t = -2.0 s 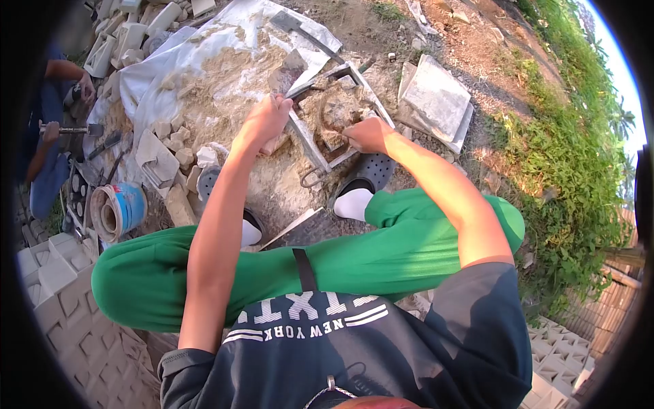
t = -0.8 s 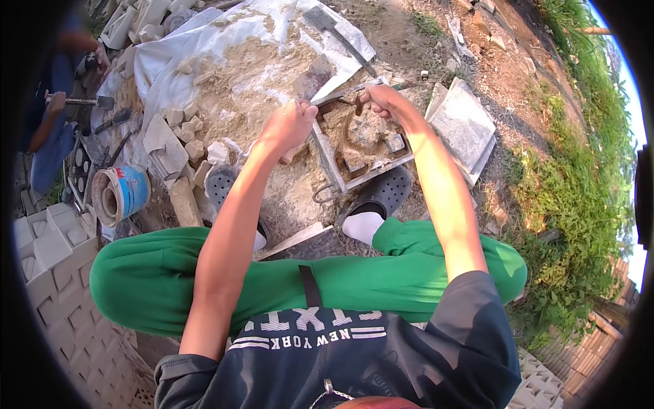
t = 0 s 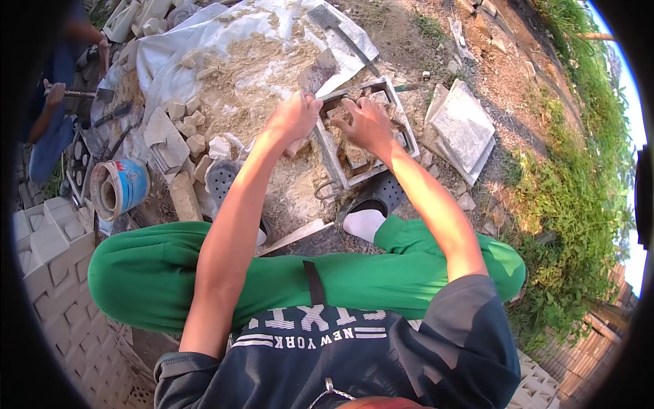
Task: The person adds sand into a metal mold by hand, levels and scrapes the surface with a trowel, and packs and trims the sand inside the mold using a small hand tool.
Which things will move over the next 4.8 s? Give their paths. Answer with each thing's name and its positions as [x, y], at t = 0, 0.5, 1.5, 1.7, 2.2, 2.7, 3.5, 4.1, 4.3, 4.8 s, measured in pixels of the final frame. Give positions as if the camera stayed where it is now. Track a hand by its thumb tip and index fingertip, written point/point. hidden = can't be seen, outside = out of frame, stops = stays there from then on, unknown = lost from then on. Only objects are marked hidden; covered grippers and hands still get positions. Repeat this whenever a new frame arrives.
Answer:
trowel with wooden handle: [311, 87] [316, 86] [314, 85] [314, 84] [319, 88] [324, 88] stops
left hand: [321, 101]/[310, 103] [328, 103]/[313, 98] [326, 105]/[309, 100] [322, 103]/[305, 100] [329, 104]/[312, 102] [333, 104]/[317, 108] [336, 103]/[321, 106] [334, 102]/[322, 104] [334, 98]/[320, 103] [335, 95]/[320, 105]
right hand: [337, 120]/[346, 110] [354, 136]/[352, 131] [326, 172]/[324, 148] [343, 193]/[340, 173] [375, 167]/[368, 153] [362, 134]/[351, 119] [391, 122]/[392, 123] [396, 104]/[391, 103] [398, 118]/[395, 122] [388, 123]/[387, 122]

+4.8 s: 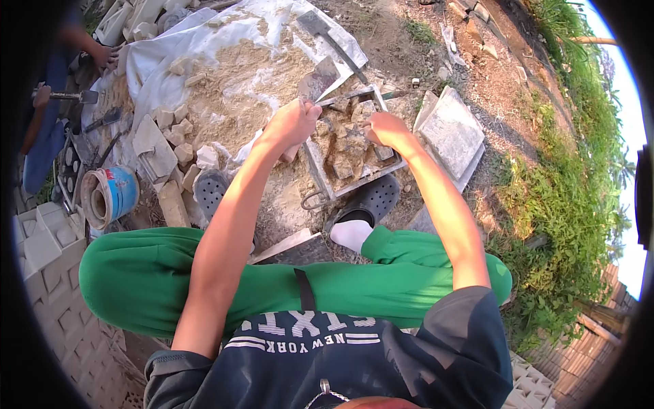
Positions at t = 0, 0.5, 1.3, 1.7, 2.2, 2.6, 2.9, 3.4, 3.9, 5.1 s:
trowel with wooden handle: [310, 95] [307, 94] [304, 94] [259, 102] [257, 107] stops
small hammer with green-wrapped handle: [392, 95] [392, 95] [392, 95] [392, 95] [394, 93] [442, 82] [416, 98] [433, 90] [410, 82] [390, 93]
left hand: [321, 107]/[306, 116] [314, 106]/[302, 113] [313, 108]/[301, 110] [271, 115]/[265, 114] [346, 146]/[332, 117] [365, 150]/[356, 118] [377, 198]/[378, 164] [381, 149]/[360, 118] [384, 146]/[372, 126] [370, 120]/[363, 83]
right hand: [375, 133]/[374, 132] [357, 119]/[350, 115] [369, 122]/[361, 105] [381, 103]/[396, 100] [410, 59]/[401, 82] [487, 46]/[472, 50] [450, 51]/[436, 79] [475, 44]/[463, 70] [445, 47]/[431, 75] [399, 72]/[399, 93]

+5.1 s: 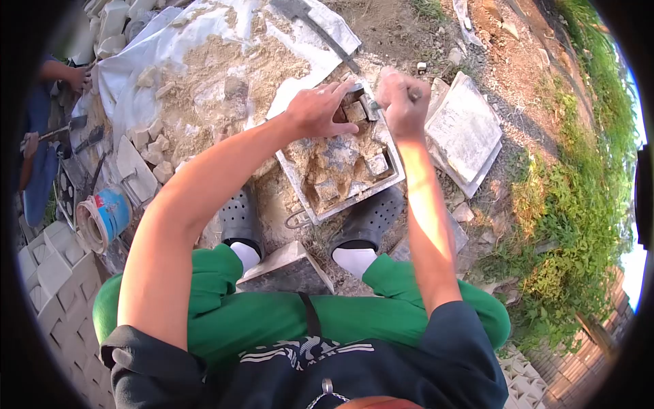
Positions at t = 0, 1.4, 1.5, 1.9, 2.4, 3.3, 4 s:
small hammer with green-wrapped handle: [376, 104] [381, 138] [377, 139] [370, 134] [370, 98] [350, 95] [342, 99]
left hand: [356, 130]/[347, 80] [351, 161]/[346, 126] [351, 166]/[346, 130] [362, 181]/[361, 147] [377, 182]/[380, 150] [325, 134]/[311, 98] [323, 134]/[310, 99]
right hand: [388, 73]/[389, 104] [426, 102]/[406, 129] [420, 94]/[402, 125] [396, 92]/[388, 122] [394, 54]/[395, 85] [395, 64]/[401, 93] [380, 80]/[386, 101]

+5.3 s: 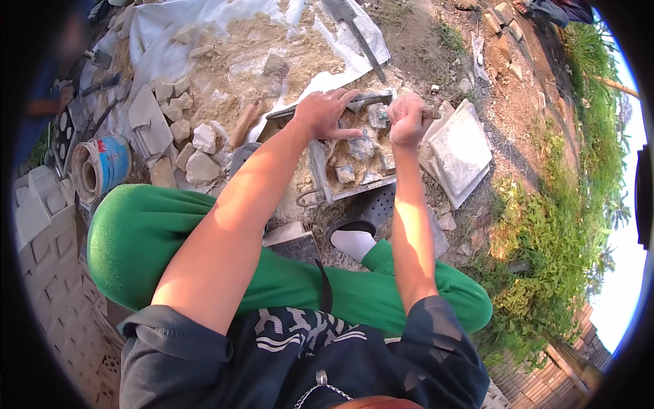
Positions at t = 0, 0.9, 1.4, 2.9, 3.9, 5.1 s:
small hammer with green-wrapped handle: [386, 116] [385, 110] [383, 107] [392, 110] [402, 130] [445, 146]
left hand: [361, 137]/[355, 90] [360, 136]/[354, 91] [359, 133]/[352, 88] [361, 136]/[355, 90] [369, 147]/[360, 100] [385, 127]/[383, 91]
right hand: [411, 95]/[407, 118] [409, 96]/[404, 116] [405, 90]/[397, 111] [410, 90]/[401, 111] [419, 112]/[409, 134] [482, 141]/[460, 152]

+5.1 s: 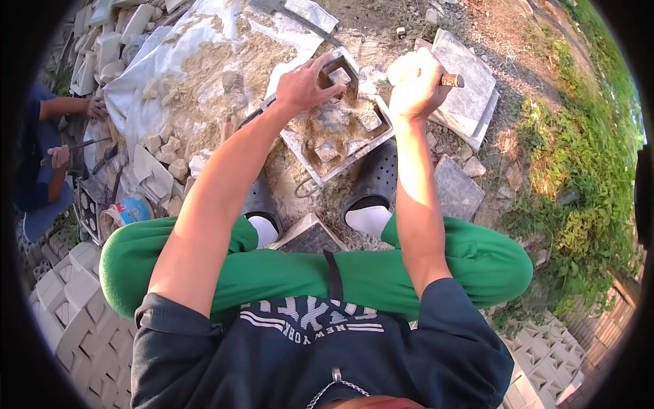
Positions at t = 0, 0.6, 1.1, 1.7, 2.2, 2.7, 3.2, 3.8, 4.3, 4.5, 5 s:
small hammer with green-wrapped handle: [386, 78] [354, 83] [346, 83] [357, 85] [354, 88] [350, 82] [310, 76] [316, 83] [313, 80] [310, 79] [314, 84]
left hand: [344, 89]/[328, 56] [334, 73]/[325, 55] [329, 69]/[324, 59] [327, 82]/[318, 67] [326, 106]/[293, 68] [329, 112]/[296, 71] unknown
right hand: [429, 51]/[410, 76] [391, 57]/[381, 82] [386, 61]/[373, 82] [403, 54]/[387, 77] [391, 58]/[377, 79] [404, 54]/[399, 83] [317, 52]/[327, 76] [336, 34]/[340, 62] [316, 44]/[322, 66] [316, 29]/[324, 58] [331, 42]/[335, 74]

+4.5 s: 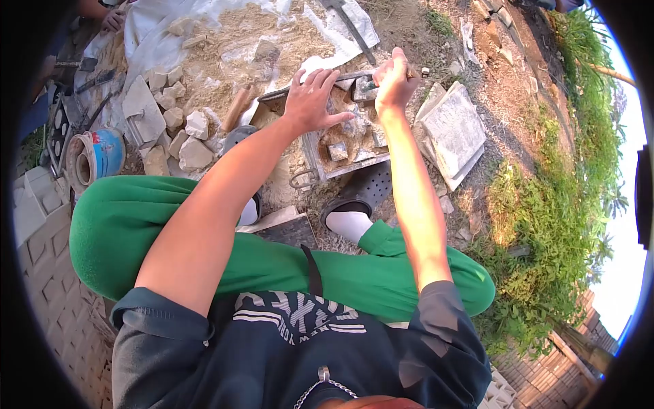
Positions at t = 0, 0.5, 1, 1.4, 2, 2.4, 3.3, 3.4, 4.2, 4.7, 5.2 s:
small hammer with green-wrapped handle: [371, 85] [376, 91] [375, 84] [375, 90] [380, 87] [387, 91] [411, 129] [407, 127] [417, 128] [395, 104] [400, 108]
left hand: [352, 117]/[335, 71] [353, 124]/[343, 73] [352, 122]/[342, 74] [353, 122]/[341, 72] [351, 118]/[339, 70] [353, 121]/[341, 72] [364, 138]/[368, 88] [363, 139]/[368, 90] [360, 129]/[378, 90] [370, 129]/[366, 90] [343, 189]/[369, 158]
right hand: [397, 48]/[392, 74] [407, 66]/[397, 91] [409, 52]/[400, 76] [398, 62]/[396, 88] [412, 63]/[392, 81] [422, 62]/[410, 84] [426, 114]/[406, 112] [416, 110]/[400, 110] [465, 110]/[443, 121] [414, 84]/[407, 106] [419, 87]/[408, 109]

